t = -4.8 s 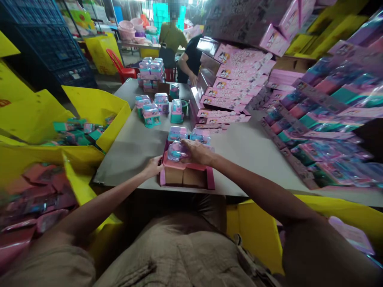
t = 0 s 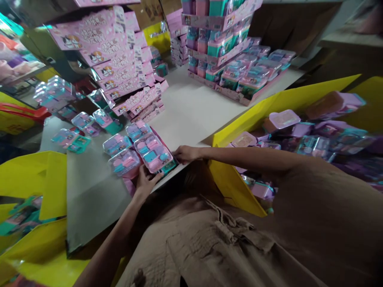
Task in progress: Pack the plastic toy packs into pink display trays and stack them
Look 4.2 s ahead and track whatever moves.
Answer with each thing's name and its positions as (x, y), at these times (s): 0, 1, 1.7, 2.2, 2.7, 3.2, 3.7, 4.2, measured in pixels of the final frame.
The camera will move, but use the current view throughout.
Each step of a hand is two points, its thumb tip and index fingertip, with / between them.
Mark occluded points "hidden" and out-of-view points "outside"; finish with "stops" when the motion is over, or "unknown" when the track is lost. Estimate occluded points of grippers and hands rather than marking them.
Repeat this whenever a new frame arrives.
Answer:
pink cardboard display tray: (142, 163) (142, 163) (142, 163) (142, 163) (142, 163) (142, 163) (155, 167) (146, 179)
teal toy pack with clear lid: (71, 140) hidden (73, 140) (59, 159) (122, 161) (126, 176) (139, 173) (138, 178)
right hand: (179, 159)/(173, 162) (177, 157)/(167, 145) (176, 156)/(167, 145) (162, 131)/(160, 130) (112, 146)/(112, 156) (126, 189)/(119, 163) (140, 181)/(128, 166) (136, 183)/(120, 166)

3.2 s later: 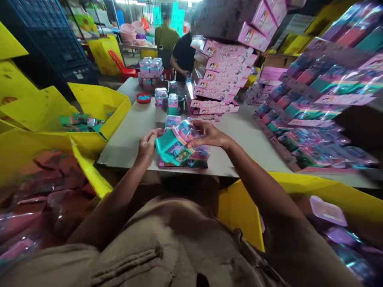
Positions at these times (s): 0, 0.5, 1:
teal toy pack with clear lid: (178, 143) (173, 150) (173, 152)
left hand: (161, 135)/(164, 134) (161, 159)/(165, 158) (161, 150)/(161, 134)
right hand: (187, 149)/(186, 132) (176, 155)/(176, 140) (175, 154)/(174, 135)

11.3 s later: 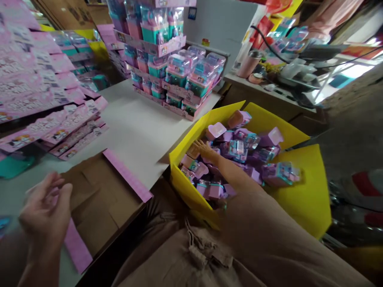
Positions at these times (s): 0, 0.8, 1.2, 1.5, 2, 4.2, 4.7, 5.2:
purple toy pack with clear lid: hidden (196, 147) (127, 163) (91, 158) (97, 160) (92, 169) stops
purple toy pack with clear lid: hidden hidden hidden hidden hidden hidden (139, 166) (24, 239)
left hand: (70, 186)/(50, 171) (127, 180)/(128, 166) (119, 170)/(127, 144) (76, 170)/(91, 163) (87, 171)/(85, 159) (38, 212)/(7, 200) (128, 190)/(146, 163) (71, 222)/(24, 197)
right hand: (201, 153)/(194, 145) (200, 147)/(199, 135) (144, 172)/(108, 131) (94, 175)/(63, 126) (96, 159)/(88, 126) unknown

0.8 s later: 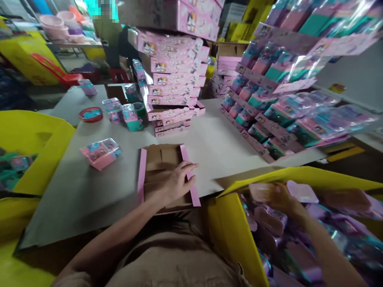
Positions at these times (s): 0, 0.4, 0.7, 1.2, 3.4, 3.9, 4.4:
purple toy pack with clear lid: (264, 192) (227, 171) (194, 148) (191, 151) (171, 151) stops
purple toy pack with clear lid: hidden hidden hidden hidden hidden (259, 186) (172, 179)
left hand: (196, 177)/(202, 168) (218, 172)/(217, 152) (178, 150)/(183, 150) (182, 154)/(178, 144) (150, 161)/(141, 144) (223, 193)/(226, 178) (159, 180)/(149, 148)
right hand: (270, 196)/(274, 182) (233, 187)/(232, 141) (192, 162)/(194, 121) (196, 151)/(196, 124) unknown

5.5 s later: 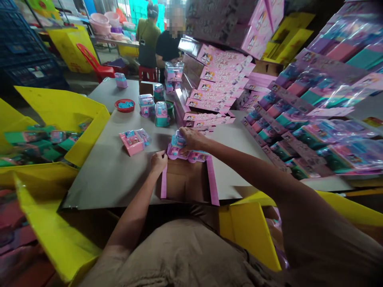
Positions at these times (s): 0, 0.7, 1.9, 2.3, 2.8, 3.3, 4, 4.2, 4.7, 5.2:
pink toy pack with clear lid: (135, 141) (135, 141) (135, 141) (135, 141) (135, 140) (176, 142) (188, 167) (187, 169) (196, 194) (200, 174)
left hand: (164, 155)/(167, 154) (171, 143)/(171, 128) (180, 152)/(191, 136) (182, 152)/(193, 136) (139, 147)/(131, 131) (178, 156)/(160, 122) (185, 181)/(183, 160) (184, 183)/(176, 157) (184, 182)/(190, 184) (198, 182)/(191, 160)
right hand: (182, 152)/(178, 134) (191, 153)/(188, 129) (202, 154)/(197, 138) (196, 154)/(192, 136) (209, 147)/(208, 131) (186, 152)/(187, 124) (204, 189)/(197, 155) (207, 193)/(197, 157) (211, 213)/(210, 167) (217, 166)/(213, 162)

